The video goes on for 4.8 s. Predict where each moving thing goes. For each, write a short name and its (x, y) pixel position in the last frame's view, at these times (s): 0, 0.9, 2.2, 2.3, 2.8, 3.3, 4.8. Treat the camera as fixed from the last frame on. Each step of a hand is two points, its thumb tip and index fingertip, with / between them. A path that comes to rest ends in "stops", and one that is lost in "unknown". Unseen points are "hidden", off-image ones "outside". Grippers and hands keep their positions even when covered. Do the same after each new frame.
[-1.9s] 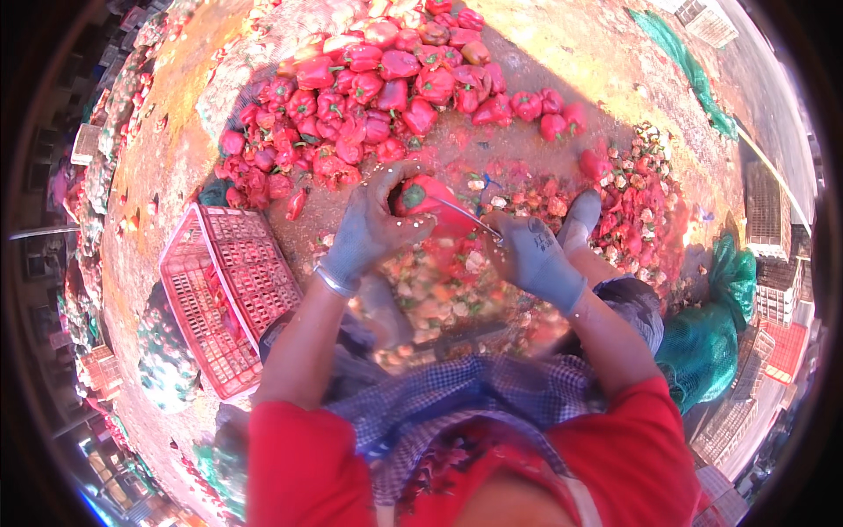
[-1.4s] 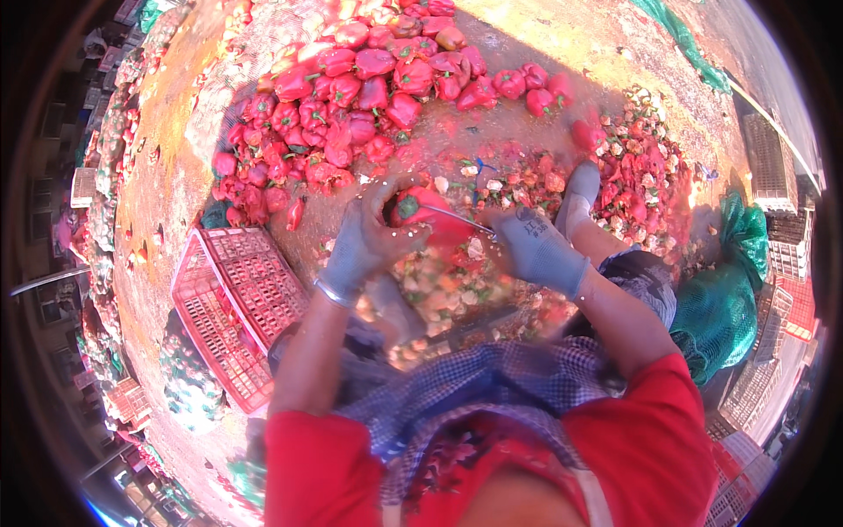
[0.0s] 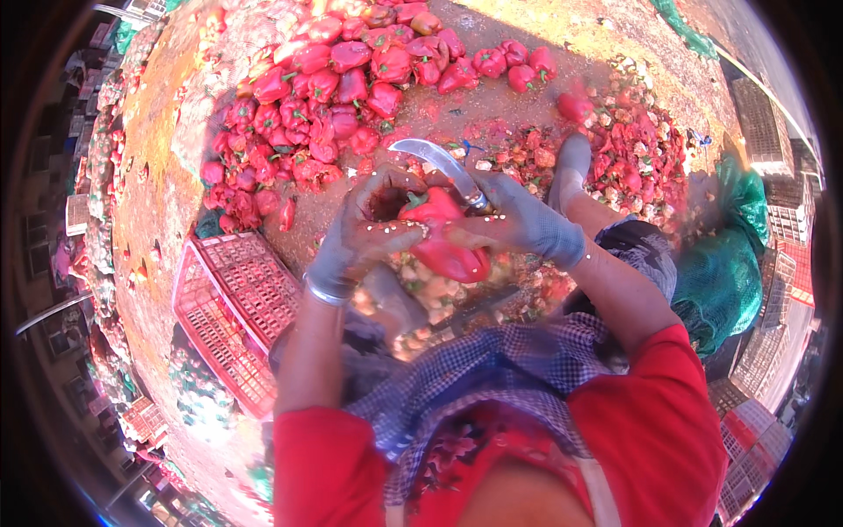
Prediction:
curved knife: (445, 163) (446, 152) (452, 143) (460, 136) (435, 129) (406, 63) (423, 124)
red bell pepper with short stem: (443, 235) (440, 204) (451, 218) (455, 217) (423, 214) (355, 159) (405, 238)
left hand: (429, 232)/(421, 182) (438, 202)/(429, 165) (440, 208)/(424, 169) (437, 212)/(423, 173) (402, 183)/(400, 164) (295, 158)/(302, 159) (409, 222)/(409, 173)
right hand: (449, 236)/(439, 184) (438, 219)/(448, 149) (452, 202)/(443, 168) (456, 195)/(445, 168) (436, 185)/(436, 155) (362, 142)/(363, 117) (422, 200)/(417, 175)

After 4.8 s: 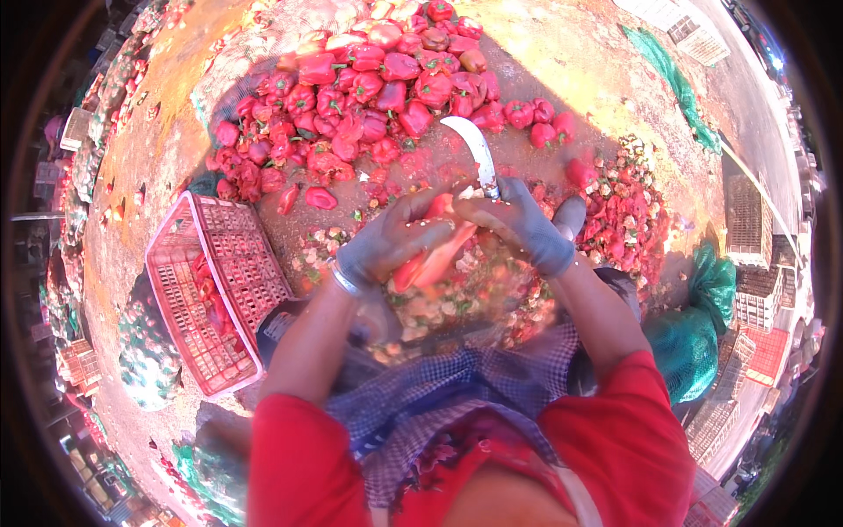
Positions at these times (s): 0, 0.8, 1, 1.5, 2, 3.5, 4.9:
curved knife: (479, 152) (461, 202) (470, 190) (479, 194) (467, 187) (479, 194) (484, 182)
red bell pepper with short stem: (435, 245) (182, 268) hidden hidden hidden hidden hidden
crushed red pepper: (327, 163) (327, 163) (327, 163) (327, 163) (327, 163) (327, 194) hidden
left hand: (448, 230)/(452, 189) (198, 263)/(182, 248) (237, 253)/(226, 238) (315, 207)/(317, 193) (321, 227)/(318, 215) (309, 200)/(304, 192) (329, 167)/(310, 153)
right hand: (462, 215)/(457, 193) (471, 234)/(469, 204) (468, 229)/(470, 214) (470, 226)/(471, 225) (457, 216)/(457, 215) (464, 228)/(465, 226) (464, 215)/(462, 214)

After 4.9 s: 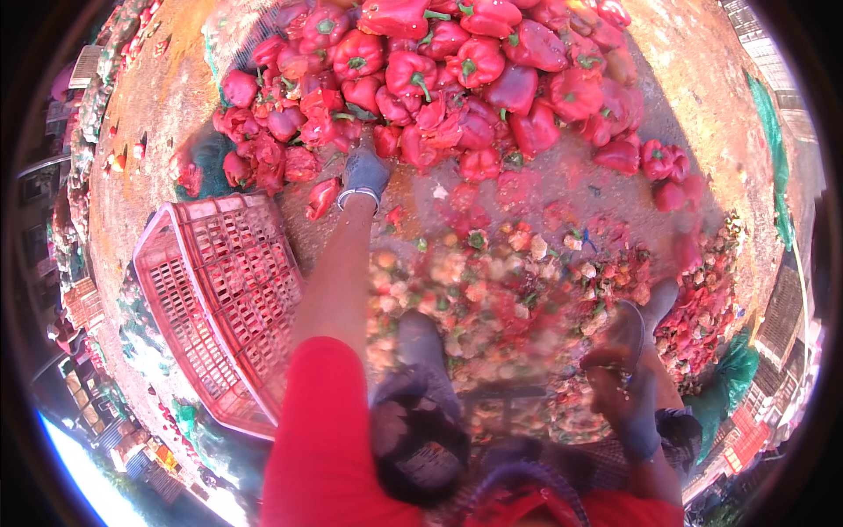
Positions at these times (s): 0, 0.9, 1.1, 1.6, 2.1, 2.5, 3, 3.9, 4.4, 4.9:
curved knife: (637, 336) (592, 357) (608, 371) (655, 378) (630, 379) (626, 360) (698, 380) (723, 363) (740, 381) hidden
large red bell pepper: (386, 140) (444, 264) (584, 389) (682, 413) (689, 421) (686, 400) (660, 398) (652, 425) (634, 362) (298, 231)
left hand: (392, 158)/(366, 131) (451, 282)/(402, 227) (549, 379)/(539, 335) (651, 402)/(657, 388) (657, 406)/(655, 382) (652, 388)/(650, 365) (636, 392)/(640, 352) (622, 418)/(645, 382) (607, 316)/(584, 261) (501, 222)/(404, 166)
right hand: (596, 371)/(594, 368) (562, 397)/(569, 382) (566, 413)/(579, 393) (622, 401)/(646, 391) (607, 402)/(626, 397) (605, 394)/(618, 378) (652, 420)/(701, 374) (673, 410)/(692, 368) (668, 403)/(693, 365) unknown

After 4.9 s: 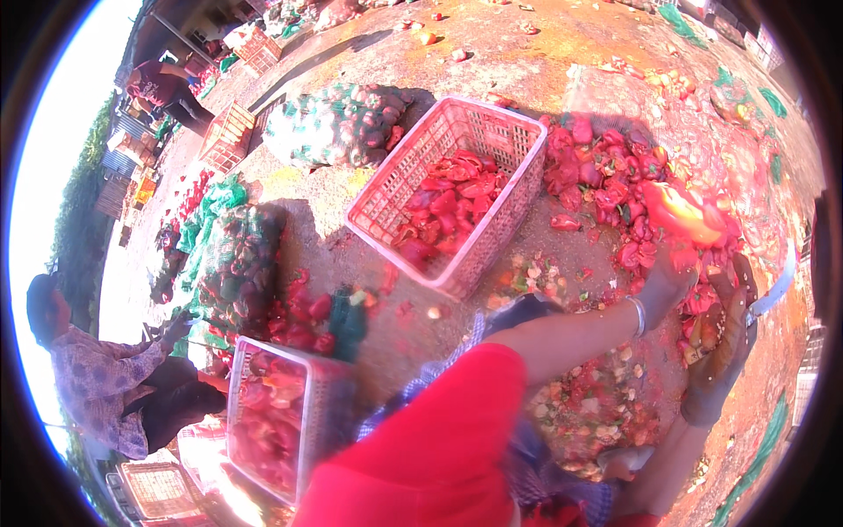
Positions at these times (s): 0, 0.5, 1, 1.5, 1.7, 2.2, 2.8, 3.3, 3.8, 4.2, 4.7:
curved knife: (777, 287) (741, 353) (730, 388) (729, 425) (721, 417) (728, 425) (692, 393) (694, 417) (681, 428) stops
large red bell pepper: (692, 224) (709, 351) (699, 383) (699, 407) (692, 403) (693, 392) (562, 167) hidden hidden hidden hidden
red bell pepper with long stem: hidden hidden hidden hidden hidden hidden hidden hidden (646, 254) (652, 265) (650, 273)
left hand: (693, 274)/(674, 243) (693, 373)/(720, 319) (677, 400)/(715, 359) (667, 413)/(707, 384) (666, 405)/(704, 383) (673, 406)/(705, 365) (565, 192)/(563, 150) (629, 259)/(638, 244) (640, 266)/(648, 244) (649, 276)/(659, 254) (652, 286)/(646, 261)
right hand: (742, 301)/(733, 281) (701, 381)/(720, 353) (693, 406)/(703, 389) (704, 425)/(705, 414) (696, 419)/(698, 412) (697, 423)/(703, 411) (669, 400)/(667, 401) (668, 417)/(668, 416) (654, 427)/(656, 424) (657, 424)/(656, 422) (658, 421)/(658, 419)

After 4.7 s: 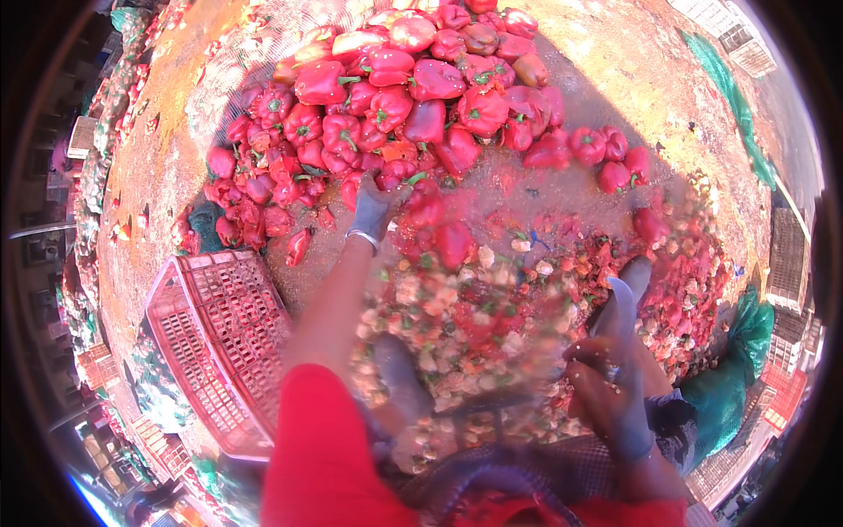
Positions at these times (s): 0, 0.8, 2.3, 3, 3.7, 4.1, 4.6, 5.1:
curved knife: (623, 316) (522, 337) (592, 316) (579, 383) (592, 309) (601, 305) (608, 283) (604, 456)
red bell pepper with long stem: (395, 177) (483, 362) (480, 342) (521, 427) (512, 405) (501, 396) (488, 348) (324, 322)
left hand: (411, 187)/(381, 171) (456, 383)/(468, 340) (480, 381)/(447, 313) (501, 461)/(508, 386) (484, 465)/(491, 365) (425, 404)/(462, 381) (436, 329)/(444, 294) (228, 267)/(250, 240)
right hand: (572, 368)/(574, 354) (524, 390)/(534, 358) (547, 388)/(559, 324) (545, 462)/(559, 379) (555, 417)/(549, 349) (547, 409)/(544, 393) (523, 385)/(538, 362) (463, 422)/(463, 406)

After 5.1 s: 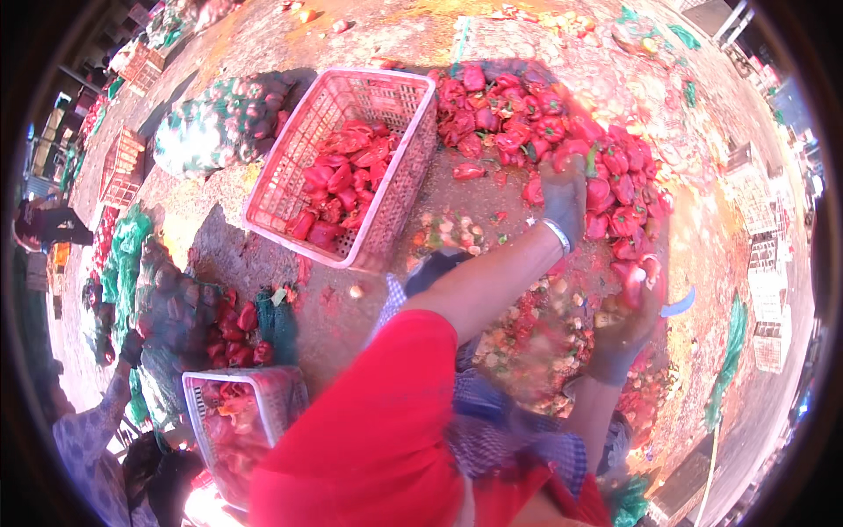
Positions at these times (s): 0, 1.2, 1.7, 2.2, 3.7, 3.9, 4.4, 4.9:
curved knife: (677, 307) (667, 289) (662, 313) (660, 305) (626, 323) (624, 325) (624, 319) (626, 301)
red bell pepper with long stem: (599, 217) (635, 288) (641, 310) (640, 294) hidden hidden hidden hidden
torn red bell pepper: hidden hidden hidden hidden (510, 133) (510, 133) (508, 147) (597, 277)
left hand: (575, 159)/(555, 155) (648, 306)/(638, 284) (639, 312)/(639, 293) (633, 299)/(646, 281) (493, 158)/(488, 141) (506, 157)/(496, 138) (504, 158)/(497, 151) (577, 271)/(583, 249)
right hand: (633, 282)/(633, 279) (624, 324)/(633, 312) (634, 332)/(639, 312) (624, 319)/(634, 306) (600, 336)/(598, 336) (598, 335)/(596, 335) (598, 329)/(598, 327) (613, 312)/(624, 302)

